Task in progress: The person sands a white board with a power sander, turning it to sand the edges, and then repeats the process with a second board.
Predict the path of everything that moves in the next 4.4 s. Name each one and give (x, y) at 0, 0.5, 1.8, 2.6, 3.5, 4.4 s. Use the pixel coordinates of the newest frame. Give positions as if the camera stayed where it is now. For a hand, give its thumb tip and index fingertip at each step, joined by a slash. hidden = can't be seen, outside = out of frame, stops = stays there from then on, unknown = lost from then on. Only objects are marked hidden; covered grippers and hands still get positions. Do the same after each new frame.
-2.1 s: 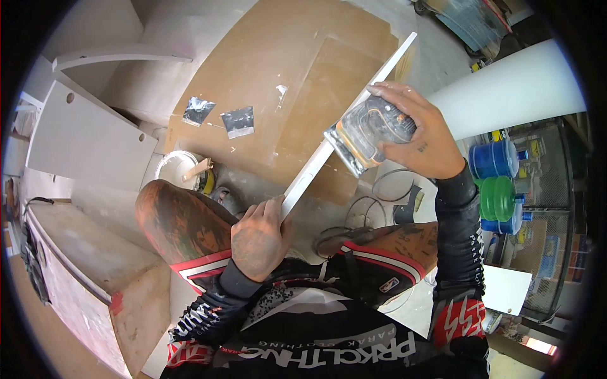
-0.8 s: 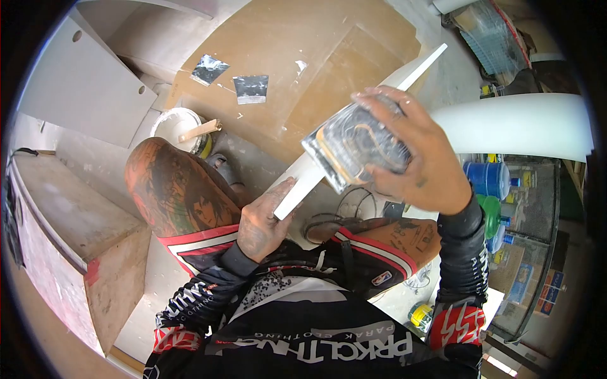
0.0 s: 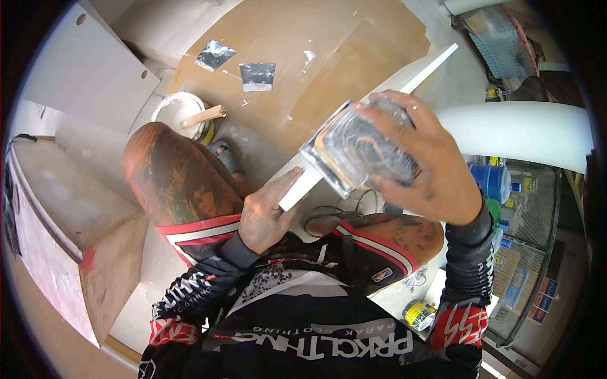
white board: (311, 171) (306, 165) (325, 141) (315, 145) (356, 124) (368, 116)
grey and orange power sander: (358, 147) (350, 145) (393, 126) (379, 137) (432, 59) (335, 169)
left hand: (300, 196)/(298, 172) (294, 191)/(293, 170) (282, 192)/(287, 160) (280, 192)/(285, 159) (288, 201)/(297, 170) (295, 214)/(296, 198)
right hand: (395, 175)/(364, 110) (387, 167)/(357, 102) (397, 158)/(422, 130) (384, 171)/(409, 145) (452, 69)/(453, 39) (354, 210)/(301, 179)

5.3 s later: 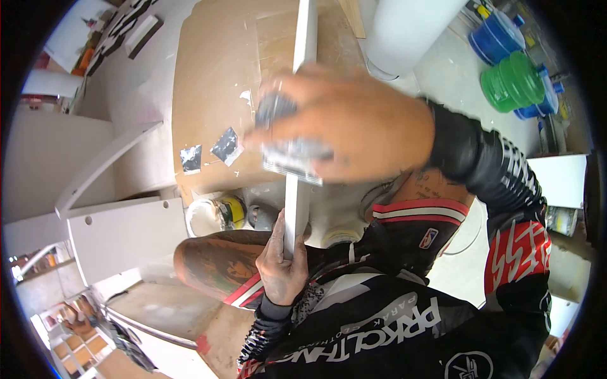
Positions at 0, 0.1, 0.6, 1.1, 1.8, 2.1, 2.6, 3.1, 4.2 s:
white board: (298, 194) (304, 78) (298, 108) (261, 102) (297, 115) (287, 141) (286, 131) (298, 96) (301, 65)
grey and orange power sander: (289, 142) (300, 150) (415, 99) (414, 101) (400, 91) (336, 89) (287, 69) (310, 7) outside
left hand: (297, 239)/(281, 214) (290, 236)/(274, 211) (277, 126)/(269, 120) (254, 77)/(248, 67) (274, 160)/(269, 130) (278, 167)/(273, 137) (278, 175)/(268, 162) (275, 173)/(267, 158) (270, 174)/(263, 160)
right hand: (321, 150)/(257, 133) (327, 177)/(278, 159) (426, 109)/(430, 71) (425, 108)/(428, 74) (414, 104)/(413, 56) (358, 95)/(325, 38) (306, 69)/(250, 40) (320, 4)/outside outside

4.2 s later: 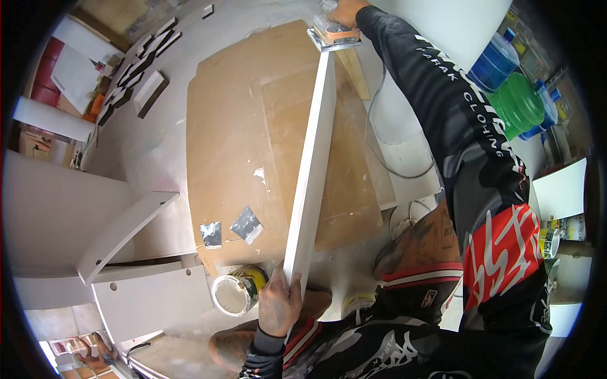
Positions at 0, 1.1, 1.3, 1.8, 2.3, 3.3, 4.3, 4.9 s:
white board: (315, 161) (307, 184) (310, 161) (309, 161) (310, 166) (302, 236) (308, 166) (316, 138)
grey and orange power sander: (332, 27) (299, 118) (315, 56) (315, 50) (305, 72) (268, 199) (321, 32) (298, 190)
left hand: (295, 276)/(287, 262) (293, 278)/(283, 263) (294, 277)/(285, 264) (295, 278)/(286, 261) (299, 281)/(286, 262) (302, 281)/(291, 264) (286, 273)/(280, 262) (283, 273)/(277, 265)
right hand: (329, 14)/(327, 5) (322, 125)/(278, 88) (320, 51)/(293, 21) (320, 42)/(292, 20) (301, 60)/(262, 55) (283, 194)/(231, 184) (330, 24)/outside (332, 217)/(279, 186)

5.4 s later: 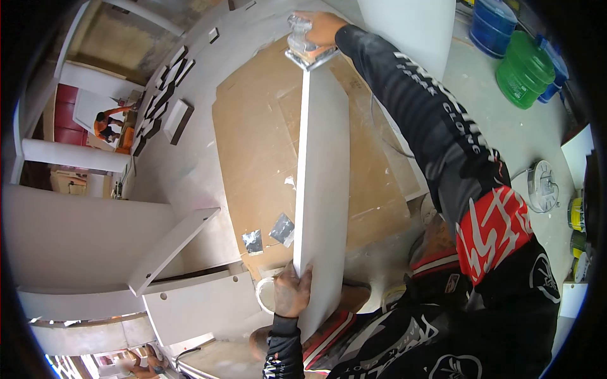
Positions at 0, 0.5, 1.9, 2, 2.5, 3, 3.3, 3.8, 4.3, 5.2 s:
white board: (322, 175) (324, 199) (324, 233) (325, 223) (325, 197) (235, 157) (176, 142) (173, 129) stops
grey and orange power sander: (307, 43) (295, 133) (319, 179) (350, 155) (425, 188) (428, 178) (433, 176) (435, 174) (430, 176) (429, 175)
left hand: (309, 268)/(303, 261) (311, 267)/(303, 260) (309, 324)/(301, 323) (308, 311)/(298, 309) (311, 139)/(291, 144) (158, 131)/(137, 152) (103, 215)/(104, 210) (149, 208)/(158, 200) unknown
right hand: (307, 36)/(292, 13) (306, 134)/(263, 113) (332, 191)/(300, 158) (360, 164)/(337, 125) (433, 195)/(438, 156) (434, 190)/(437, 150) (438, 184)/(446, 145) (446, 182)/(452, 143) (443, 186)/(447, 145) (438, 183)/(441, 143)

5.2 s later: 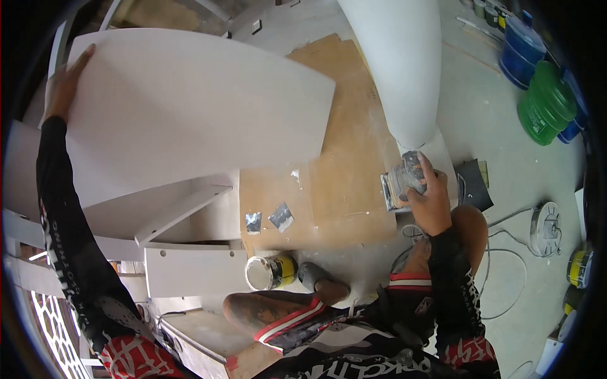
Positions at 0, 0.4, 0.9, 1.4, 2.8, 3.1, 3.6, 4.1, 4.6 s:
white board: (194, 109) (214, 150) (261, 221) (291, 226) (272, 249) (273, 248) (269, 234) (262, 235) (252, 228)
grey and orange power sander: (404, 182) (401, 182) (340, 156) (288, 189) (253, 217) (258, 196) (236, 304) (236, 305) (228, 304)
left hand: (92, 50)/(85, 63) (112, 170)/(115, 173) (233, 299)/(231, 296) (297, 293)/(284, 295) (288, 292)/(278, 288) (288, 292)/(279, 288) (289, 295)/(282, 290) (289, 295)/(279, 289) (287, 296)/(277, 291)
right hand: (413, 191)/(421, 154) (413, 192)/(419, 154) (368, 173)/(364, 117) (301, 198)/(286, 146) (254, 214)/(228, 191) (258, 194)/(236, 167) (254, 314)/(224, 297) (252, 311)/(221, 298) (242, 309)/(214, 293)

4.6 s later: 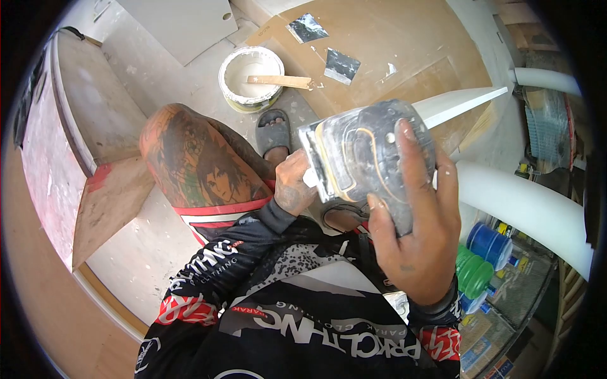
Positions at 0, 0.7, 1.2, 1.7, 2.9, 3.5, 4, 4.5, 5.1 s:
white board: (436, 109) (332, 163) (420, 116) (412, 118) (394, 117) (382, 123) (346, 145) (406, 123) (431, 108)
grey and orange power sander: (368, 159) (398, 138) (357, 173) (364, 185) (349, 183) (446, 128) (418, 148) (364, 194) (373, 175)
left hand: (327, 173)/(327, 156) (331, 172)/(331, 153) (327, 172)/(326, 154) (327, 175)/(327, 156) (298, 152)/(309, 142) (330, 159)/(325, 142) (333, 177)/(327, 145) (310, 159)/(307, 137) (332, 179)/(334, 162)
right hand: (390, 204)/(403, 128) (425, 176)/(437, 104) (382, 221)/(379, 146) (399, 230)/(401, 165) (370, 237)/(379, 204) (459, 159)/(490, 128) (435, 185)/(464, 137) (385, 240)/(371, 193) (413, 224)/(416, 154)

